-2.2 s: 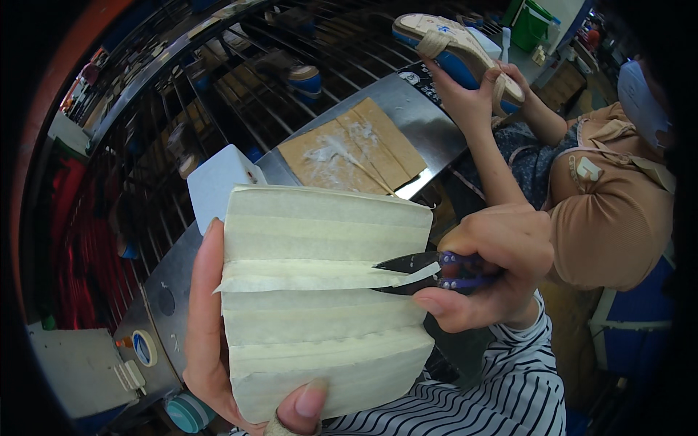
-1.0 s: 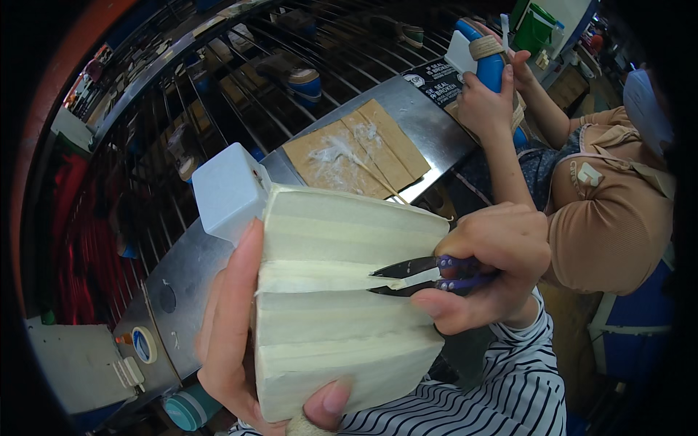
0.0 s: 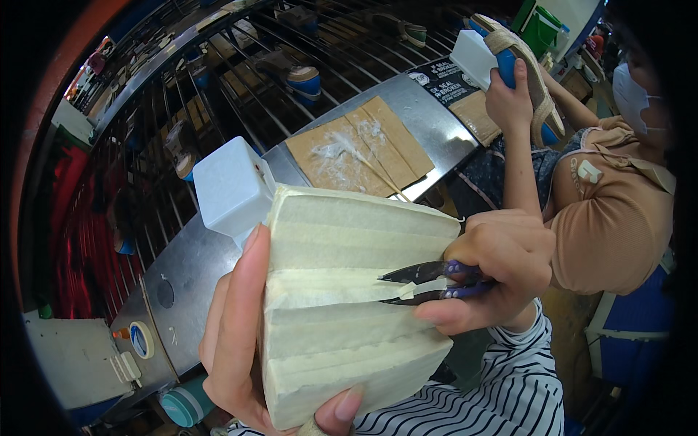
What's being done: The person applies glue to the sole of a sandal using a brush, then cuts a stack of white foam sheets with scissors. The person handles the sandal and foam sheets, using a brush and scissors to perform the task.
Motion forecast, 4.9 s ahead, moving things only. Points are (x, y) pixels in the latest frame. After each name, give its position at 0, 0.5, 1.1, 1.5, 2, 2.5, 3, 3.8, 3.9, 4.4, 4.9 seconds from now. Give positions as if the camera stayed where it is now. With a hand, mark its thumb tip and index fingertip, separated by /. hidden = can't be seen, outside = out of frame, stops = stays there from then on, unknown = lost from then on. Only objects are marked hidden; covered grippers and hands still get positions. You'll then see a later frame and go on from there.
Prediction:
cream ridged foam stack: (351, 302) (348, 309) (342, 307) (351, 308) (351, 311) (360, 313) (364, 315) (363, 311) stops
purple-handled snip scissors: (444, 281) (441, 285) (439, 282) (436, 284) (430, 284) (437, 288) (441, 291) (441, 284) (441, 284) (438, 284) (436, 281)
left hand: outside/(229, 206) (399, 390)/(221, 236) (482, 414)/(236, 224) (362, 394)/(239, 241) (401, 431)/(264, 232) (407, 417)/(251, 254) (412, 388)/(258, 252) (411, 383)/(265, 250) (411, 384)/(266, 252) (410, 381)/(268, 247) (417, 379)/(279, 253)
right hand: (397, 314)/(450, 264) (392, 314)/(452, 278) (389, 311)/(451, 268) (390, 306)/(450, 276) (386, 305)/(444, 273) (389, 322)/(446, 264) (393, 329)/(448, 266) (391, 326)/(448, 261) (390, 325)/(447, 260) (391, 316)/(445, 260) (392, 317)/(442, 261)

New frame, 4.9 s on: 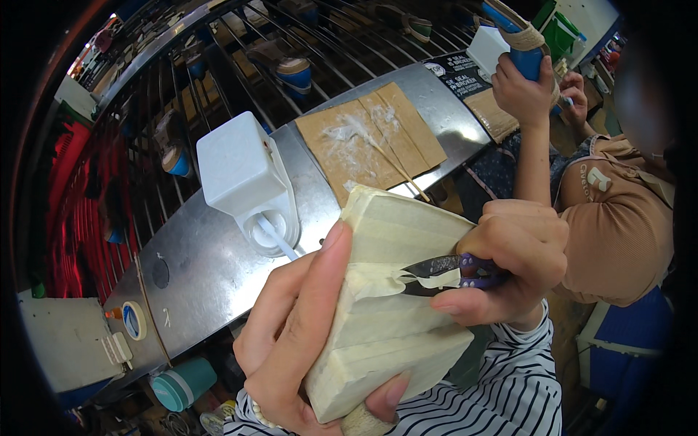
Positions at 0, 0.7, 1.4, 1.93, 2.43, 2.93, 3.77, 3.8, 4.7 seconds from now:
cream ridged foam stack: (387, 300) (389, 302) (390, 309) (382, 318) (388, 316) (366, 309) (334, 335) (334, 335) (327, 321)
purple-handled snip scissors: (458, 274) (460, 275) (458, 278) (457, 279) (459, 280) (452, 274) (439, 289) (439, 289) (427, 276)
left hand: (436, 375)/(294, 236) (438, 388)/(310, 227) (434, 395)/(320, 235) (456, 385)/(334, 269) (423, 387)/(337, 270) (415, 367)/(249, 246) (395, 378)/(242, 252) (390, 375)/(242, 252) (414, 388)/(235, 240)
right hand: (412, 310)/(463, 254) (408, 298)/(463, 260) (408, 305)/(459, 266) (405, 304)/(456, 268) (407, 308)/(455, 270) (401, 295)/(447, 263) (390, 316)/(427, 275) (389, 316)/(427, 275) (383, 304)/(430, 265)

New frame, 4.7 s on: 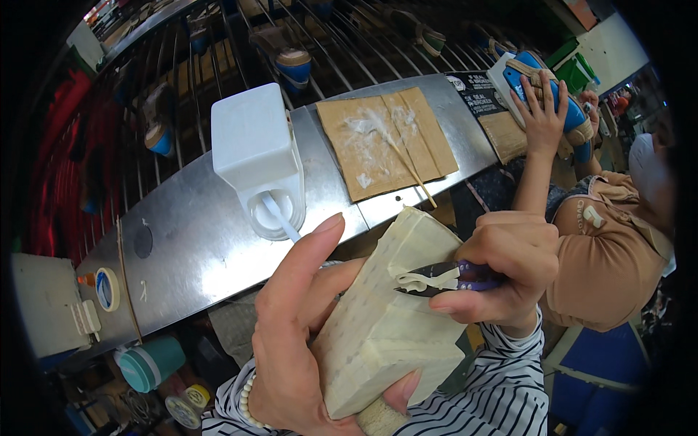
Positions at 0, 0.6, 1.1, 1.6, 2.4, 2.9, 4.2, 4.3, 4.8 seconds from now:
cream ridged foam stack: (387, 313) (375, 329) (356, 336) (358, 333) (313, 292) (287, 251) (272, 244) (271, 245) (261, 249)
purple-handled snip scissors: (458, 277) (447, 278) (438, 287) (431, 285) (537, 192) (393, 174) (419, 190) (424, 188) (408, 206)
left hand: (463, 380)/(271, 213) (444, 391)/(263, 226) (421, 406)/(245, 232) (434, 403)/(257, 223) (251, 345)/(242, 252) (290, 340)/(172, 234) (263, 334)/(172, 228) (260, 343)/(173, 229) (255, 292)/(192, 233)
right hand: (412, 300)/(460, 267) (408, 295)/(459, 270) (397, 316)/(446, 279) (386, 316)/(438, 279) (563, 222)/(497, 221) (368, 215)/(375, 182) (298, 291)/(363, 180) (302, 295)/(370, 179) (355, 264)/(363, 188)

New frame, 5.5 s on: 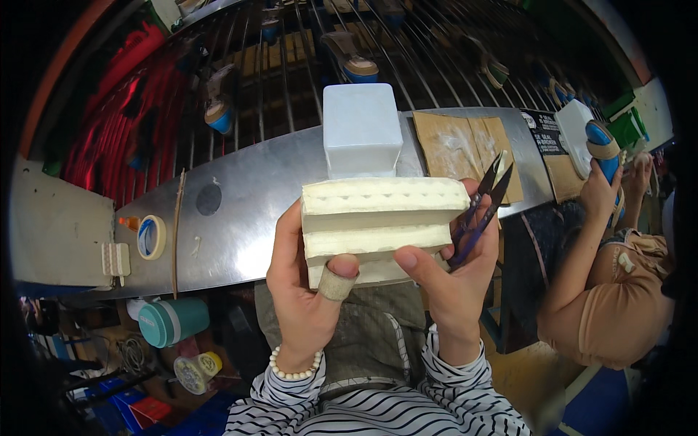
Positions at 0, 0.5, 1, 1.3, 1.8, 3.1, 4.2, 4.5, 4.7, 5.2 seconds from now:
cream ridged foam stack: (380, 229) (394, 228) (356, 233) (320, 240) (267, 219) stops
purple-handled snip scissors: (483, 205) (476, 214) (432, 212) (385, 213) (334, 201) (342, 254) (336, 250) (352, 258) (357, 257) (370, 248)
beige sandal on blue last: (219, 101) (219, 101) (219, 101) (219, 101) (219, 101) (212, 107) (205, 85) (205, 85) (205, 85) (200, 109)
left hand: (358, 262)/(308, 194) (358, 248)/(338, 186) (290, 253)/(281, 197) (282, 248)/(266, 227) (235, 223)/(230, 205) (221, 89)/(221, 74) (310, 49)/(321, 38) (360, 51)/(346, 32) (308, 42)/(293, 23) (217, 94)/(196, 93)
right hand: (389, 250)/(448, 183) (408, 243)/(456, 189) (364, 241)/(407, 198) (338, 242)/(367, 203) (312, 224)/(314, 198) (345, 259)/(340, 238) (343, 254)/(338, 236) (354, 264)/(345, 245) (361, 265)/(352, 245) (369, 259)/(367, 240)

